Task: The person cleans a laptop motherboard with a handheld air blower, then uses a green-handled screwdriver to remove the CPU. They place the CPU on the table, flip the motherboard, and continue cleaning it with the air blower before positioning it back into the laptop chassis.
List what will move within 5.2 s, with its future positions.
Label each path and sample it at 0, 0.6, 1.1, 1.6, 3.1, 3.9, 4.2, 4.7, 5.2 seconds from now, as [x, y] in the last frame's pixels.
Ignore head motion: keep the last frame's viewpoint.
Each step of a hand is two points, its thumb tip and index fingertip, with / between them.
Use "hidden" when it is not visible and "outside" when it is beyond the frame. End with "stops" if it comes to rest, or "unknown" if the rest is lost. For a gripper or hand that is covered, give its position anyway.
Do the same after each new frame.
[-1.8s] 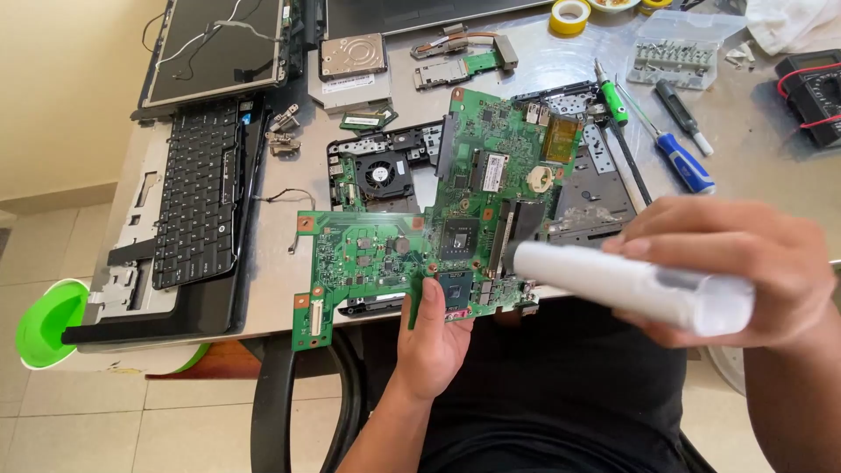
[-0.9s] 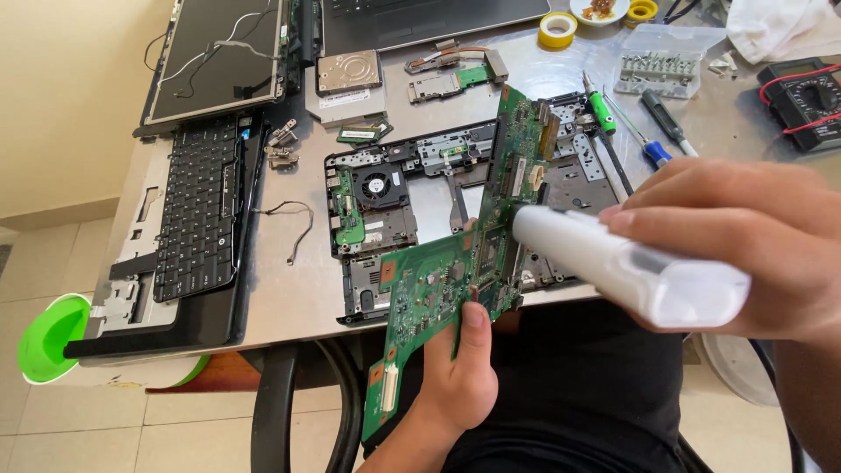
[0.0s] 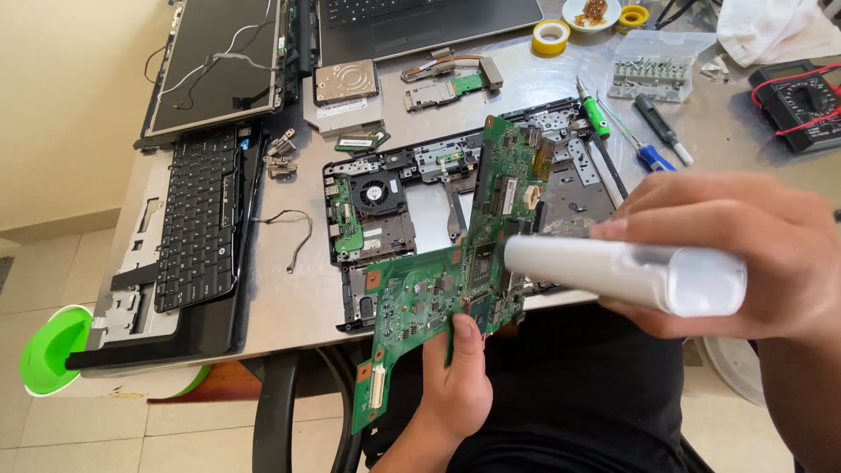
green laptop motherboard: [482, 264] [459, 273] [454, 273] [442, 272] [464, 278] [349, 262] [283, 252] [281, 248] [295, 243]
white and grey handheld cleaning tool: [620, 272] [668, 184] [638, 163] [655, 156] [582, 145] [757, 129] [781, 159] [760, 156] [752, 157]
left hand: [460, 318]/[467, 361] [414, 310]/[486, 289] [412, 310]/[480, 291] [401, 307]/[464, 288] [423, 304]/[473, 295] [319, 297]/[358, 269] [261, 283]/[279, 258] [253, 278]/[271, 258] [271, 272]/[295, 242]
right hand: [614, 311]/[623, 229] [670, 225]/[730, 133] [632, 187]/[680, 130] [656, 171]/[715, 134] [580, 174]/[614, 108] [767, 141]/[825, 118] [770, 194]/[811, 195] [744, 189]/[777, 169] [687, 216]/[705, 190]

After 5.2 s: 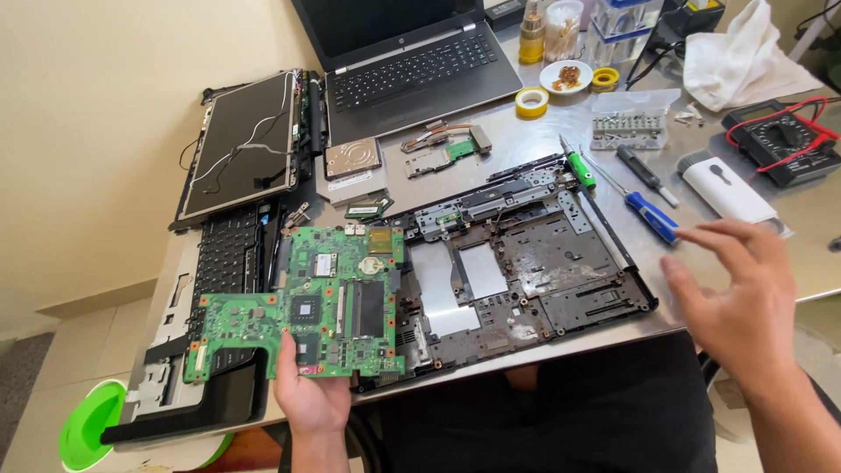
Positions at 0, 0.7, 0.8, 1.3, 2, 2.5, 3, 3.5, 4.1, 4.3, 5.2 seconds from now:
green laptop motherboard: [306, 307] [307, 302] [310, 300] [330, 263] [451, 334] [489, 366] [514, 311] [517, 297] stops
black laptop bottom chassis: [499, 267] [492, 268] [493, 265] [491, 240] stops
left hand: [285, 337]/[307, 306] [288, 333]/[311, 308] [293, 329]/[318, 308] [318, 287]/[334, 282] [439, 374]/[478, 354] [521, 429]/[538, 414] [554, 362]/[535, 326] [540, 342]/[566, 330] [523, 347]/[575, 360] [526, 348]/[578, 361] [514, 369]/[521, 379]
right hand: [669, 257]/[681, 231] [600, 327]/[612, 299] [598, 325]/[611, 297] [593, 296]/[607, 270] [662, 240]/[652, 219] [663, 236]/[671, 207] [617, 374]/[613, 313] [611, 338]/[622, 327] [662, 257]/[678, 229] [660, 247]/[680, 214] [600, 183]/[598, 159]

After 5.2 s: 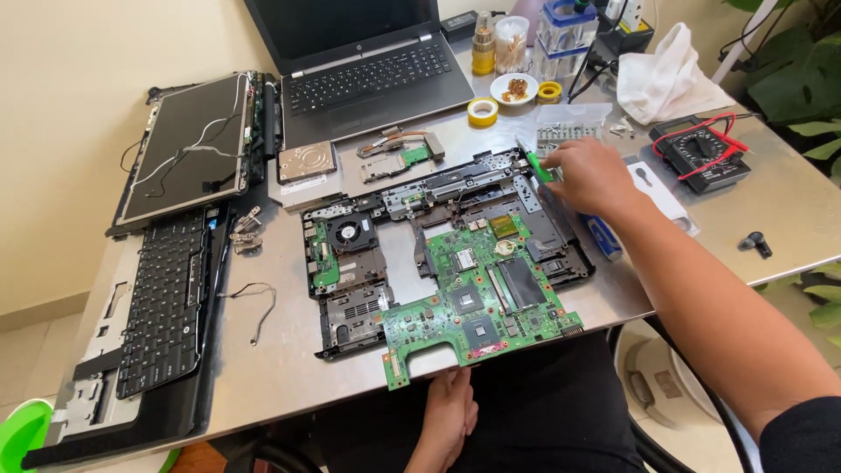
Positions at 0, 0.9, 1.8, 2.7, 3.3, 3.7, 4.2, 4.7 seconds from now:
green-handled screwdriver: [536, 166] [633, 238] [493, 316] [473, 332] [489, 318] [475, 336] [478, 337] [481, 331]
left hand: [468, 368]/[474, 377] [486, 375]/[492, 395] [479, 350]/[514, 352] [480, 351]/[513, 352] [480, 351]/[511, 351] [482, 351]/[515, 357] [481, 351]/[516, 356] [480, 351]/[511, 351]
right hand: [544, 188]/[542, 166] [668, 259]/[682, 234] [505, 309]/[507, 284] [481, 324]/[469, 316] [487, 308]/[496, 294] [472, 339]/[473, 323] [485, 337]/[478, 324] [470, 332]/[478, 316]

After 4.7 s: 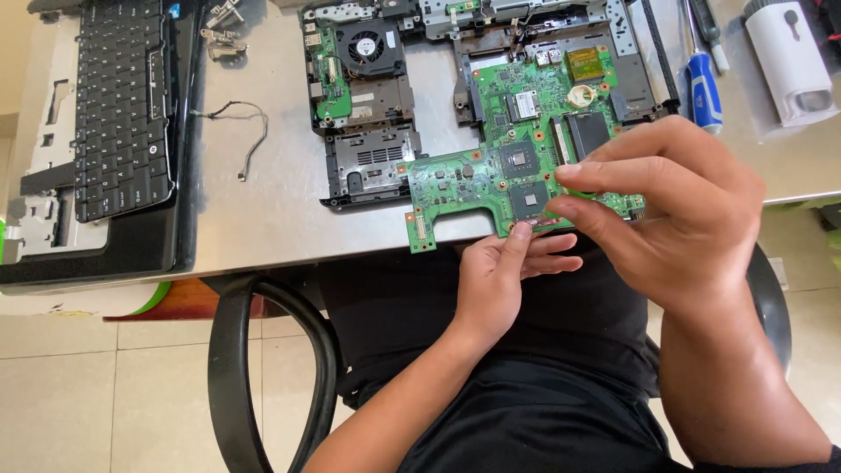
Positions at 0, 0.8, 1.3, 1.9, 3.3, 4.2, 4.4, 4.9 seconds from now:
green-handled screwdriver: [573, 192] [568, 203] [575, 195] [579, 200] [565, 208] [569, 196] [560, 204] [571, 201]
left hand: [525, 224]/[558, 230] [526, 225]/[563, 238] [530, 225]/[563, 235] [531, 225]/[564, 236] [533, 230]/[561, 242] stops
right hand: [545, 194]/[566, 173] [553, 224]/[588, 194] [561, 212]/[597, 185] [569, 215]/[616, 191] [549, 226]/[601, 209] [556, 216]/[594, 191] [547, 225]/[575, 194] [570, 216]/[590, 189]

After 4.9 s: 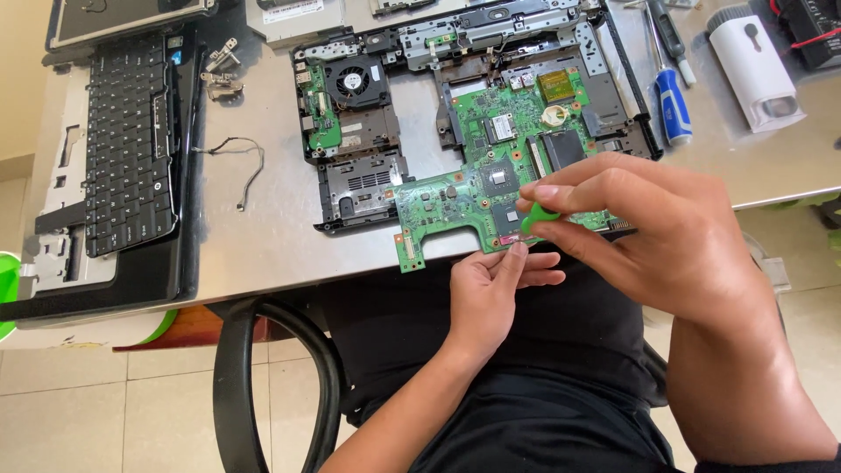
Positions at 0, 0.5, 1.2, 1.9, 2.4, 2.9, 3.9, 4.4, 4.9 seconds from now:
green-handled screwdriver: [536, 217] [550, 200] [545, 212] [544, 213] [542, 215] [589, 202] [555, 253] [567, 243] [543, 274]
right hand: [537, 230]/[551, 205] [532, 213]/[575, 191] [538, 226]/[570, 200] [530, 235]/[580, 205] [546, 227]/[561, 202] [592, 207]/[654, 181] [545, 288]/[584, 265] [568, 271]/[619, 250] [529, 325]/[564, 301]

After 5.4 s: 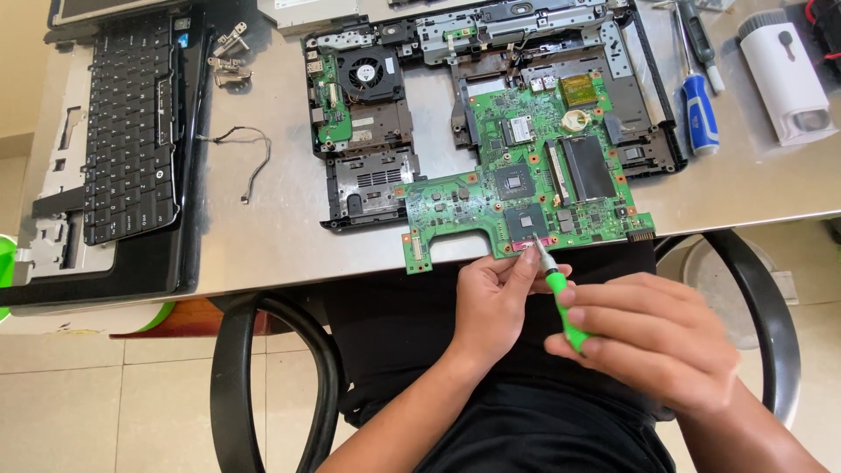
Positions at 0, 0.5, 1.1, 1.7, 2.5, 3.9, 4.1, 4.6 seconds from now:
green-handled screwdriver: [561, 294] [593, 242] [578, 233] [596, 240] [609, 264] [576, 266] [567, 258] [570, 261]
right hand: [548, 356]/[582, 343] [596, 265]/[642, 228] [579, 246]/[613, 211] [617, 265]/[642, 229] [644, 279]/[677, 260] [567, 323]/[607, 247] [570, 306]/[595, 243] [566, 322]/[603, 234]

